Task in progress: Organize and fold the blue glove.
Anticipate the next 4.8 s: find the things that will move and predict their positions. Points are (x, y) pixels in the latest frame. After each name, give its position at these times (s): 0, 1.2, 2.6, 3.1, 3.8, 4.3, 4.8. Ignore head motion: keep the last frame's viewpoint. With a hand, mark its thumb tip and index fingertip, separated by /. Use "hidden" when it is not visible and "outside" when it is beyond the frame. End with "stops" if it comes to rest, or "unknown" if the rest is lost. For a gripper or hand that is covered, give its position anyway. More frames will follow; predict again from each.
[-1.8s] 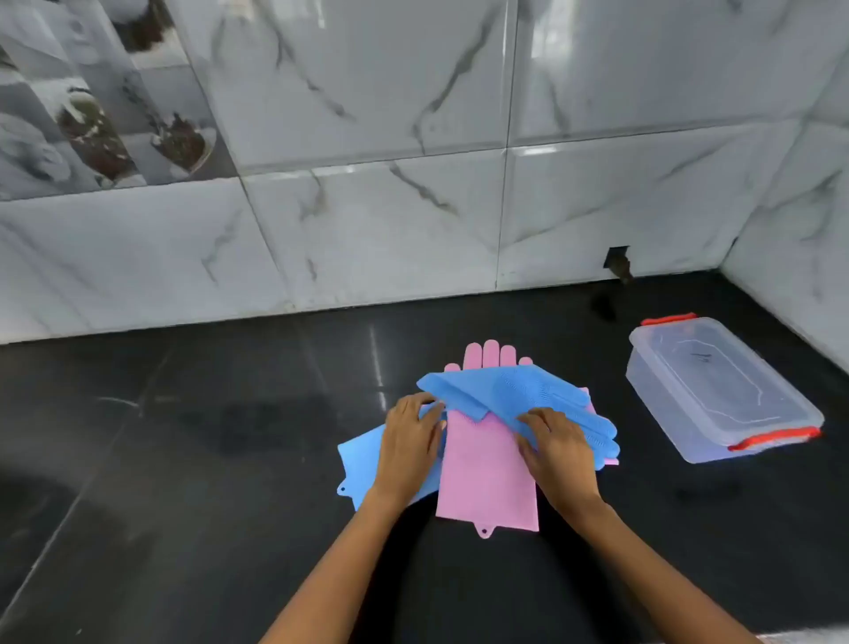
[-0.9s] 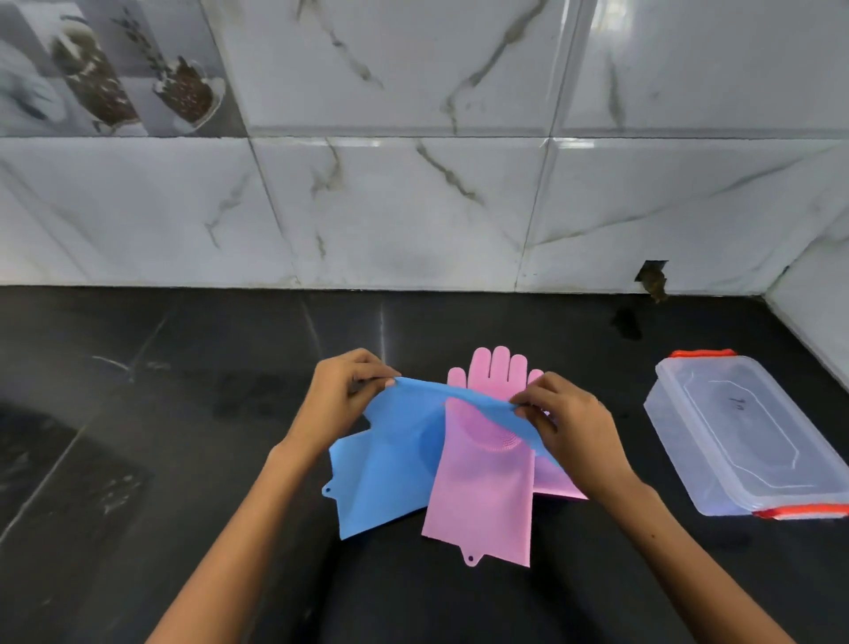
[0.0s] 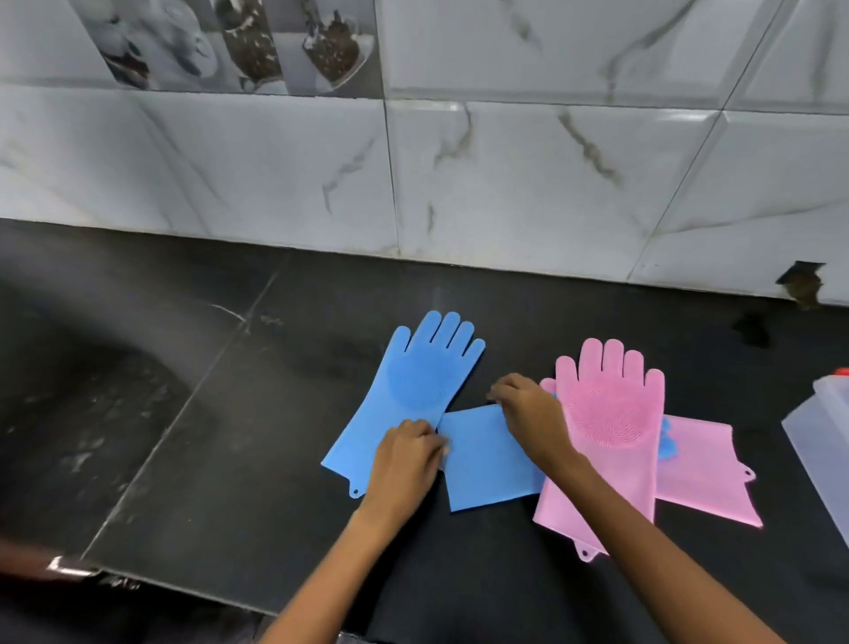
blue silicone glove: (501, 455) (532, 418) (403, 377) (403, 378) (408, 356) (369, 405) (374, 396)
pink silicone glove: (604, 441) (604, 441) (604, 441) (604, 441) (604, 441) (604, 441) (600, 424)
left hand: (445, 443)/(446, 440) (502, 401)/(505, 395) (362, 408)/(360, 411) (366, 363)/(370, 374) (313, 350)/(327, 340) (423, 420)/(422, 385) (448, 412)/(447, 384)
right hand: (508, 407)/(494, 404) (563, 366)/(555, 366) (430, 403)/(422, 388) (401, 400)/(418, 373) (370, 399)/(362, 375) (432, 429)/(426, 400) (548, 446)/(537, 433)

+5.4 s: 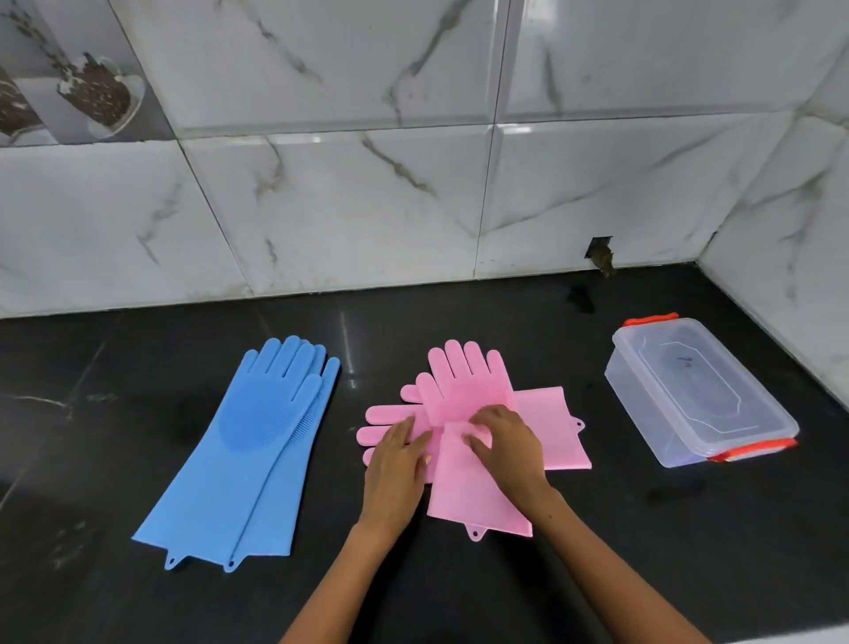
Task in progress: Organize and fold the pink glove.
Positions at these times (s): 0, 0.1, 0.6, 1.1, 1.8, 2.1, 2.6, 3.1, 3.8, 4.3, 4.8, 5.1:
pink silicone glove: (474, 438) (478, 441) (510, 453) (533, 446) (560, 457) (562, 480) (562, 483) (552, 478) (542, 463) (537, 469) (535, 452) (530, 445)
pink silicone glove: (431, 432) (435, 434) (437, 427) (461, 431) (475, 444) (469, 457) (464, 457) (413, 482) (423, 482) (423, 485) (428, 461) (426, 461)
left hand: (425, 449)/(432, 421) (428, 453)/(432, 422) (404, 426)/(420, 401) (465, 437)/(452, 396) (481, 451)/(463, 403) (465, 475)/(466, 419) (436, 478)/(445, 454) (435, 448)/(432, 415) (470, 474)/(455, 432) (449, 458)/(442, 416) (456, 432)/(450, 392) (455, 438)/(451, 398)
right hand: (464, 433)/(472, 418) (481, 432)/(478, 424) (525, 429)/(514, 403) (549, 383)/(542, 372) (629, 530)/(613, 517) (536, 502)/(530, 490) (536, 497)/(533, 470) (521, 466)/(537, 424) (506, 441)/(511, 403) (502, 448)/(507, 409) (502, 428)/(508, 390) (499, 423)/(503, 386)

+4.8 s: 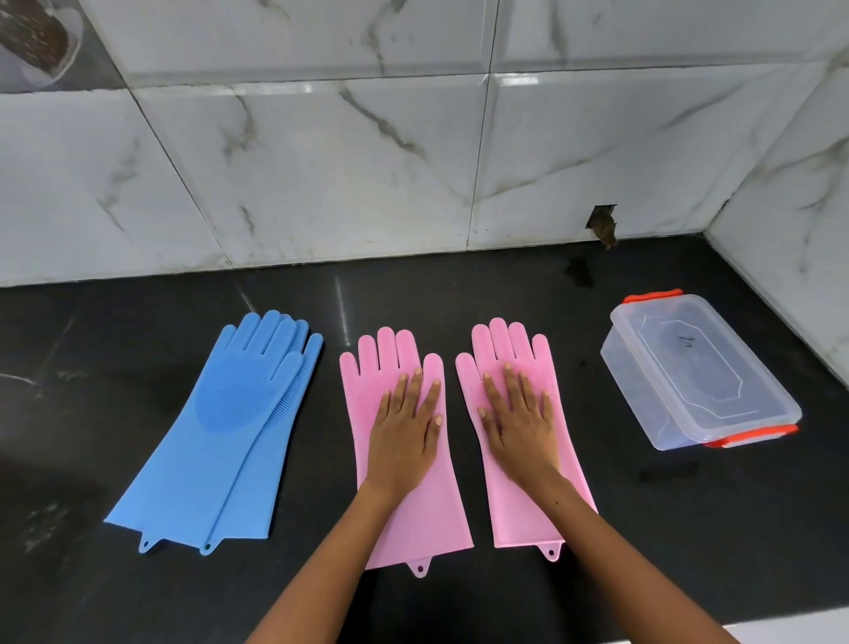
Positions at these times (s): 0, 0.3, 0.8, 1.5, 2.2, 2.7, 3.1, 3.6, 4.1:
pink silicone glove: (519, 433) (514, 426) (518, 438) (509, 424) (513, 432) (513, 434) (417, 449) (407, 458) (403, 449)
pink silicone glove: (403, 446) (402, 445) (402, 452) (394, 445) (351, 509) stops
left hand: (437, 413)/(431, 372) (436, 419)/(432, 378) (434, 422)/(428, 380) (423, 447)/(414, 402) (558, 393)/(545, 381) (502, 371)/(500, 373) (364, 421)/(364, 428) (360, 396)/(350, 393) (345, 389)/(337, 386)
right hand: (485, 409)/(492, 369) (482, 403)/(488, 365) (484, 417)/(492, 379) (547, 503)/(565, 469) (578, 513)/(586, 510) (542, 509)/(544, 495) (370, 548)/(380, 530) (441, 385)/(447, 385) (436, 377)/(441, 370)

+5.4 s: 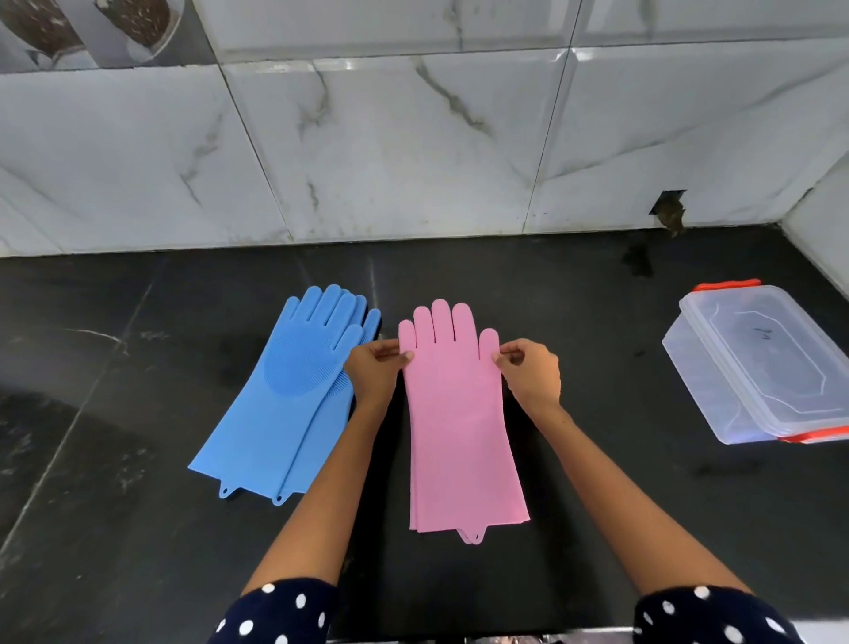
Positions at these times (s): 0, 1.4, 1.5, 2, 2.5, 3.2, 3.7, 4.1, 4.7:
pink silicone glove: (459, 418) (456, 415) (458, 415) (443, 427) (460, 399) (472, 389) (471, 392) (464, 387) (466, 399)
pink silicone glove: (414, 471) (452, 421) (454, 421) (441, 431) (461, 401) (472, 391) (472, 394) (464, 389) (466, 400)
left hand: (412, 355)/(400, 343) (418, 459)/(428, 415) (416, 448)/(438, 422) (400, 450)/(408, 441) (411, 413)/(423, 408) (436, 408)/(440, 419) (439, 403)/(435, 423) (434, 396)/(430, 418) (459, 407)/(454, 381)
right hand: (497, 352)/(501, 349) (520, 443)/(494, 425) (519, 434)/(483, 420) (494, 446)/(482, 441) (514, 411)/(505, 413) (524, 413)/(520, 416) (513, 411)/(515, 409) (474, 386)/(469, 352) (468, 407)/(467, 378)

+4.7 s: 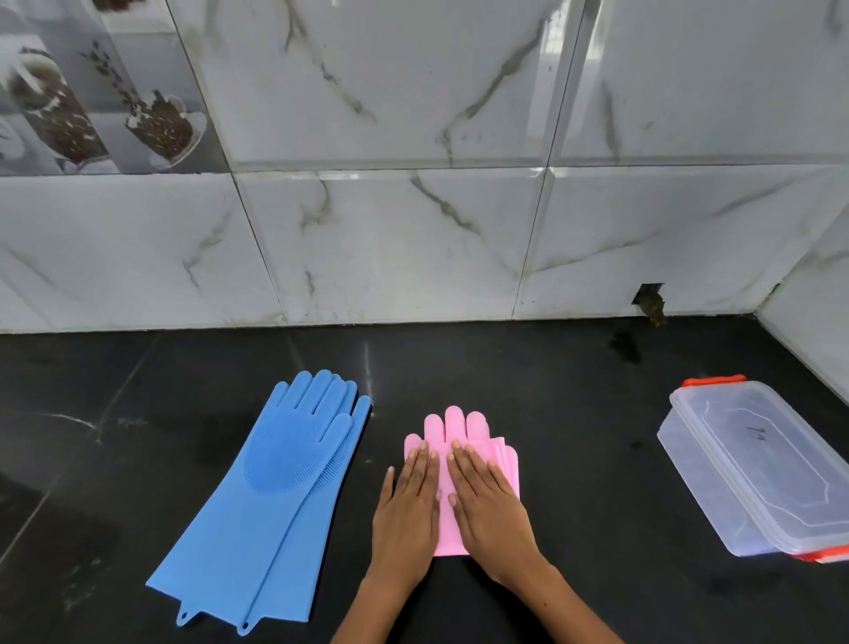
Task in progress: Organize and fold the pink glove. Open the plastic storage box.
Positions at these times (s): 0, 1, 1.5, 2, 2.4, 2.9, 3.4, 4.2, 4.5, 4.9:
clear plastic storage box with red latches: (756, 478) (756, 478) (773, 472) (709, 485) (681, 486) (666, 474) (651, 475) (631, 494) (628, 494) (618, 503)
clear plastic box lid: (776, 462) (776, 462) (800, 458) (731, 471) (701, 475) (687, 462) (669, 465) (642, 475) (640, 474) (637, 440)
left hand: (446, 502)/(440, 470) (461, 453)/(470, 428) (606, 461)/(619, 439) (645, 463)/(643, 417) (654, 476)/(645, 428) (649, 468)/(644, 420) (579, 431)/(572, 424) (624, 561)/(549, 408) (627, 556)/(552, 411) (617, 558)/(559, 420)
right hand: (456, 502)/(454, 467) (524, 434)/(521, 413) (689, 474)/(714, 427) (690, 532)/(672, 496) (731, 448)/(718, 467) (663, 430)/(649, 395) (646, 435)/(635, 397) (653, 536)/(611, 415) (651, 544)/(605, 429) (657, 507)/(622, 413)

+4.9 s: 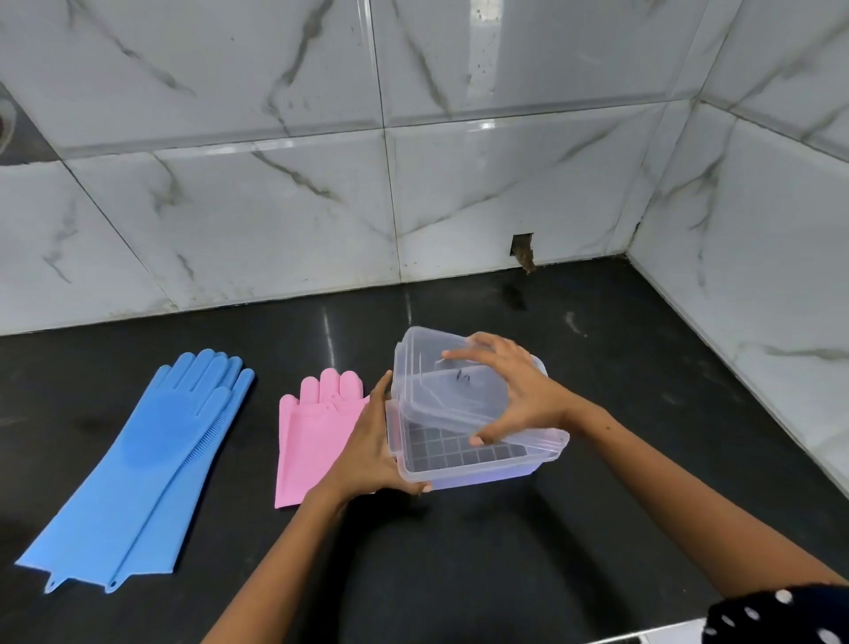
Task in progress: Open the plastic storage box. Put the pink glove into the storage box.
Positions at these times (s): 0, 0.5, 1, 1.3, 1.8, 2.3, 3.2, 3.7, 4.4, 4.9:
pink silicone glove: (318, 440) (318, 440) (318, 440) (318, 440) (371, 417) (345, 452) (353, 481) (305, 466) (476, 395) (488, 395)
pink silicone glove: (318, 442) (318, 442) (318, 442) (318, 442) (371, 420) (345, 455) (349, 486) (302, 473) (476, 402) (488, 402)
clear plastic storage box with red latches: (474, 441) (456, 420) (479, 421) (485, 419) stops
clear plastic box lid: (470, 381) (548, 378) (612, 411) (605, 414) stops
left hand: (441, 485)/(398, 371) (437, 410)/(407, 361) (456, 403)/(437, 360) (465, 398)/(448, 356) (379, 457)/(367, 434) (367, 500)/(356, 503) (293, 465)/(321, 425) (241, 450)/(258, 410) (416, 403)/(403, 361) (451, 388)/(439, 349)
right hand: (465, 435)/(445, 357) (518, 353)/(562, 344) (554, 368)/(552, 360) (534, 387)/(547, 353) (430, 431)/(422, 411) (378, 490)/(382, 514) (363, 522)/(407, 480) (329, 496)/(367, 442) (522, 396)/(517, 355) (522, 400)/(516, 364)

